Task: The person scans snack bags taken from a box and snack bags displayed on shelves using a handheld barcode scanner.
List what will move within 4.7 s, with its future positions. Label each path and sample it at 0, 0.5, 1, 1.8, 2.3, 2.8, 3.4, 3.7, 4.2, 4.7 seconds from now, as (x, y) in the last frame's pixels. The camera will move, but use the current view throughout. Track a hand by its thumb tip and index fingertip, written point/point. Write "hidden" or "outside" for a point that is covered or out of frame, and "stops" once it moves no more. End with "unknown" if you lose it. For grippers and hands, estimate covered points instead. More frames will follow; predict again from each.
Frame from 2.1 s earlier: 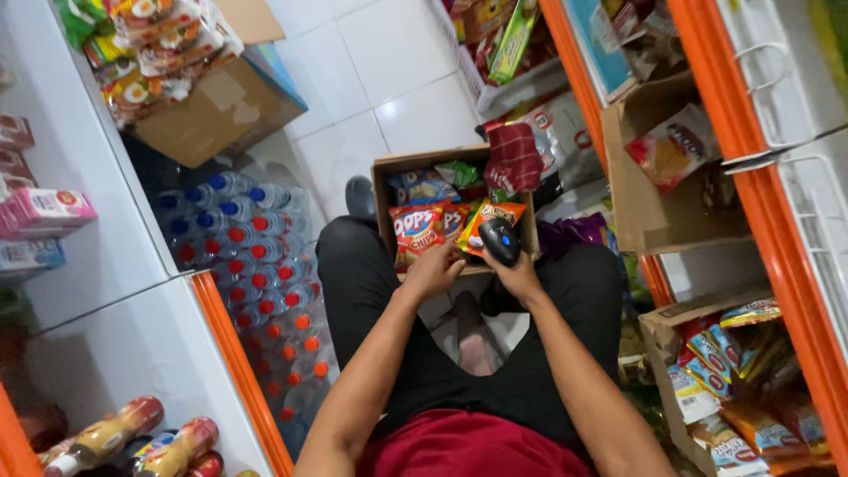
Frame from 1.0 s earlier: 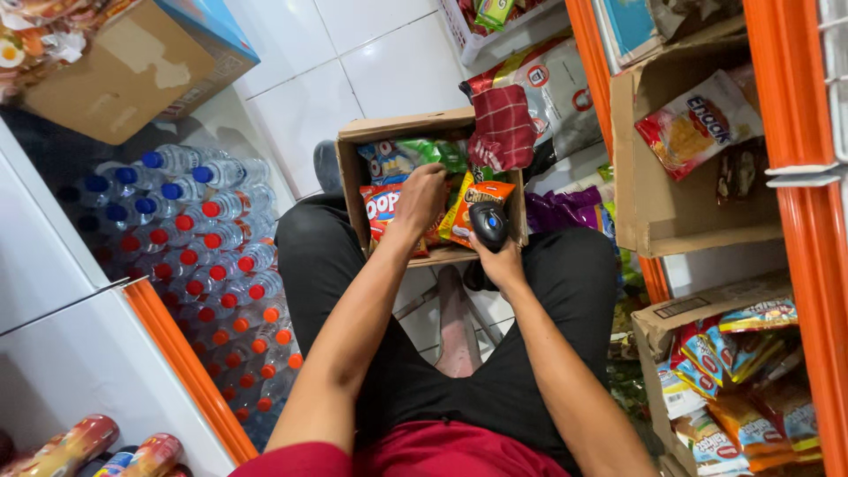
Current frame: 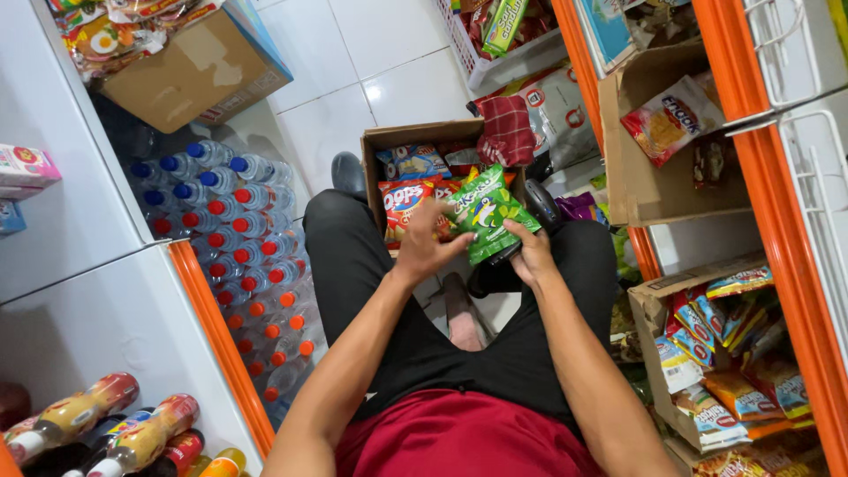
black handheld barcode scanner: (539, 205) (545, 209) (514, 212) (533, 204) (493, 233) (482, 238) (560, 191) (584, 187) outside hidden
green Zakzaku snack bag: (489, 215) (487, 212) (461, 204) (461, 181) (455, 172) (456, 173) (488, 201) (532, 161) outside hidden
left hand: (470, 244)/(458, 222) (471, 230)/(436, 184) (452, 219)/(443, 198) (464, 221)/(455, 182) (456, 214)/(442, 179) (460, 212)/(446, 175) (479, 249)/(474, 209) (548, 232)/(526, 159) outside unknown
right hand: (507, 223)/(506, 211) (496, 230)/(513, 217) (492, 226)/(495, 218) (511, 215)/(512, 204) (477, 254)/(485, 254) (467, 262)/(476, 260) (523, 211)/(537, 199) (543, 203)/(561, 186) outside unknown

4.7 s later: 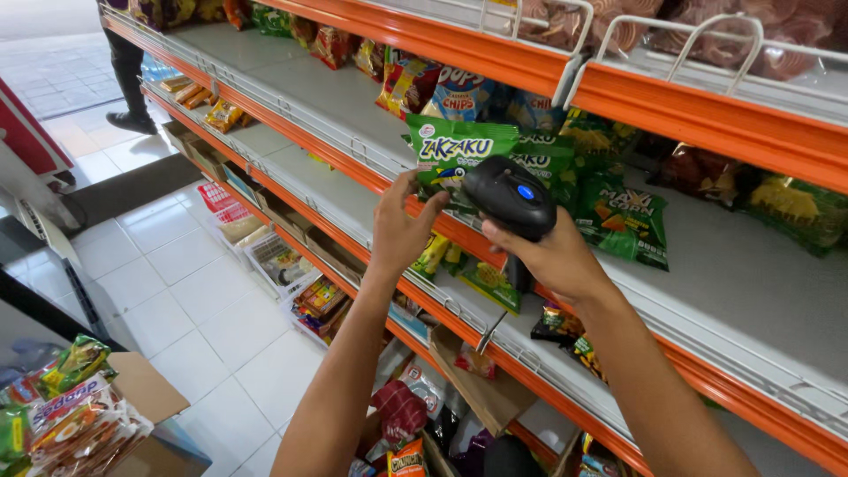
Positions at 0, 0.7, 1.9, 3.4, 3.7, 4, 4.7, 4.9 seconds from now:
black handheld barcode scanner: (510, 199) (469, 161) (409, 449) (422, 468) (444, 471) outside (447, 469) (452, 461)
green Zakzaku snack bag: (454, 159) (453, 122) hidden hidden hidden hidden hidden hidden
left hand: (446, 197)/(428, 169) (428, 157)/(416, 137) outside/(363, 471) outside outside outside outside outside
right hand: (486, 233)/(489, 221) (448, 183)/(450, 178) (400, 476)/(399, 463) outside outside outside outside outside

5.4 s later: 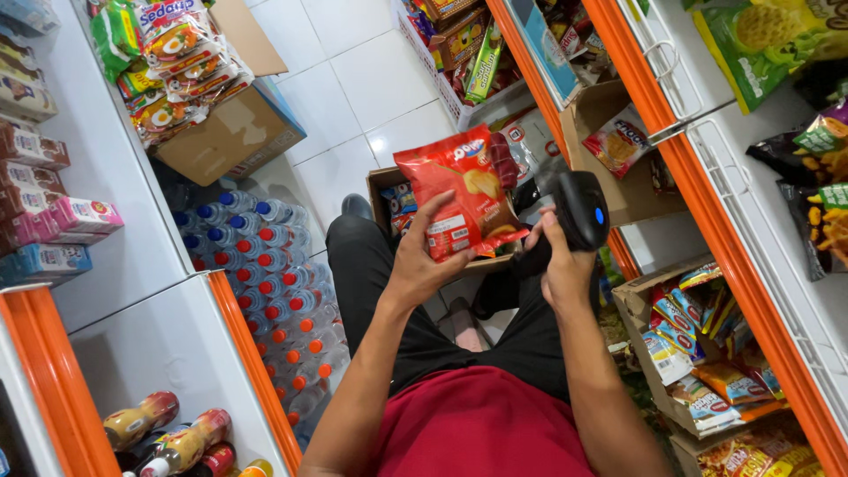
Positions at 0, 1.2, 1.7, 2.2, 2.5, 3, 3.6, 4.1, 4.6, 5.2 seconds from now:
black handheld barcode scanner: (579, 212) (488, 253) (484, 258) (554, 211) (566, 212) (590, 201) (604, 200) (635, 204) (655, 209) outside
red Oops chips bag: (460, 193) (436, 178) (433, 180) (470, 208) (502, 194) (523, 180) (541, 166) (555, 147) (596, 121) outside
left hand: (474, 255)/(454, 196) (464, 237)/(438, 184) (459, 234)/(435, 183) (452, 244)/(455, 214) (483, 252)/(474, 203) (479, 224)/(484, 182) (509, 173)/(517, 179) (517, 140)/(528, 153) (527, 128)/(535, 143) outside
right hand: (543, 220)/(546, 211) (468, 277)/(477, 265) (465, 281)/(476, 269) (521, 234)/(527, 219) (515, 228)/(530, 209) (555, 222)/(567, 193) (563, 223)/(575, 192) (591, 233)/(608, 185) (611, 238)/(632, 151) outside

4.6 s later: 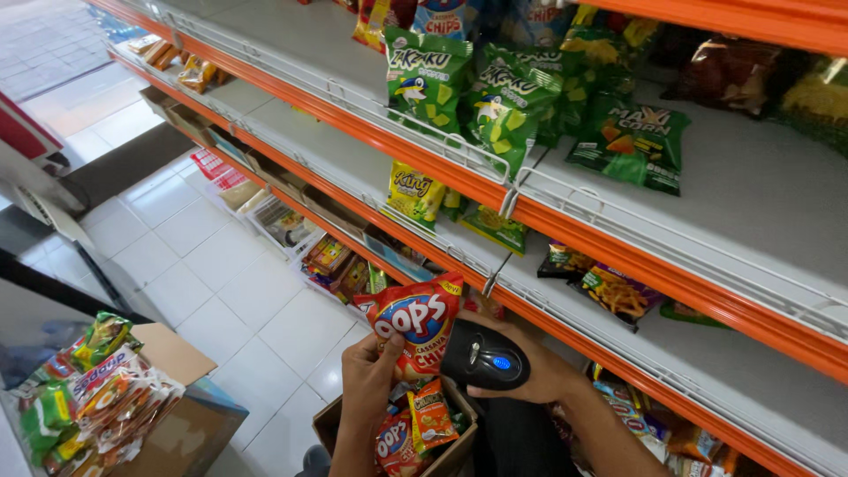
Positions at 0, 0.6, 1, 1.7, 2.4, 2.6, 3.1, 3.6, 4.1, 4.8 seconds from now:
black handheld barcode scanner: (485, 358) (449, 199) (395, 100) (358, 63) (357, 73) (351, 85) (410, 373) (449, 423) (434, 430) (413, 424)
red Oops chips bag: (415, 326) (404, 155) (357, 59) (344, 25) (342, 25) (341, 34) hidden hidden hidden hidden
orange Crunch snack bag: (432, 416) (432, 416) (432, 416) (432, 416) (432, 416) (432, 416) (432, 416) (432, 416) (409, 430) (382, 467)
left hand: (395, 337)/(408, 343) (390, 206)/(353, 169) (353, 106)/(332, 81) (336, 68)/(322, 54) (336, 71)/(310, 37) (322, 152)/(307, 134) (394, 422)/(390, 411) (421, 475)/(411, 465) (408, 452)/(382, 444) (377, 476)/(377, 464)
right hand: (468, 390)/(454, 328) (428, 235)/(428, 199) (375, 133)/(376, 111) (341, 81)/(349, 70) (340, 91)/(353, 90) (335, 114)/(348, 113) (399, 390)/(398, 373) (443, 441)/(453, 423) (431, 452)/(433, 440) (401, 462)/(405, 444)

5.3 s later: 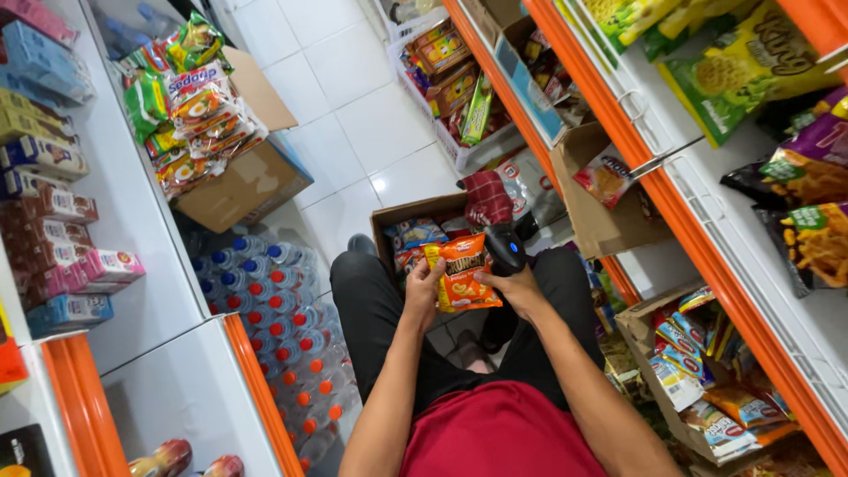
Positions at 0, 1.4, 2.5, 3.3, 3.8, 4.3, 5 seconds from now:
black handheld barcode scanner: (505, 249) (518, 229) (519, 233) (532, 146) outside outside outside
orange Crunch snack bag: (464, 273) (432, 230) (427, 230) (474, 113) outside outside outside
left hand: (442, 262)/(447, 256) (450, 272)/(427, 226) (430, 254)/(419, 229) (455, 158)/(442, 131) outside outside outside
right hand: (476, 277)/(488, 261) (493, 246)/(498, 242) (488, 249)/(493, 241) (505, 175)/(514, 144) outside outside outside

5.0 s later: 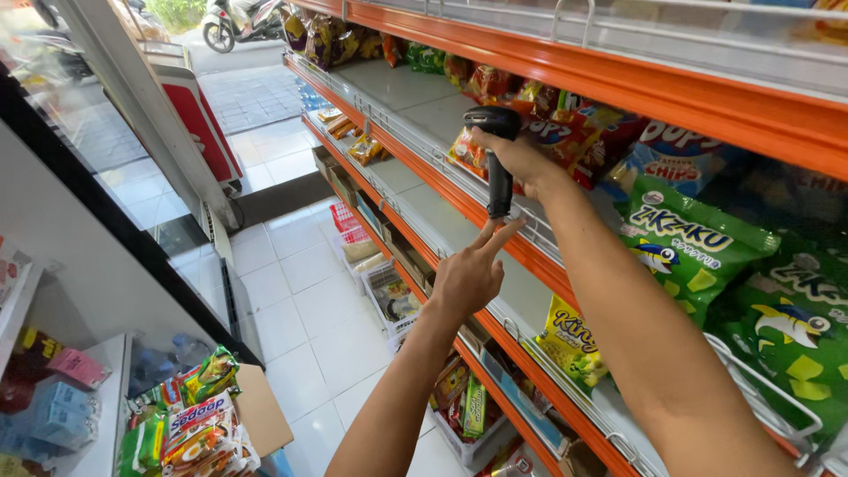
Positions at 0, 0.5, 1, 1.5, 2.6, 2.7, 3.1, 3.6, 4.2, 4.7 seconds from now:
black handheld barcode scanner: (493, 130) (502, 134) (494, 437) outside outside outside outside outside outside outside
left hand: (497, 264)/(518, 219) (496, 270)/(518, 220) outside outside outside outside outside outside outside outside
right hand: (472, 131)/(474, 140) (483, 140)/(480, 146) (467, 451)/(458, 425) outside outside outside outside outside outside outside

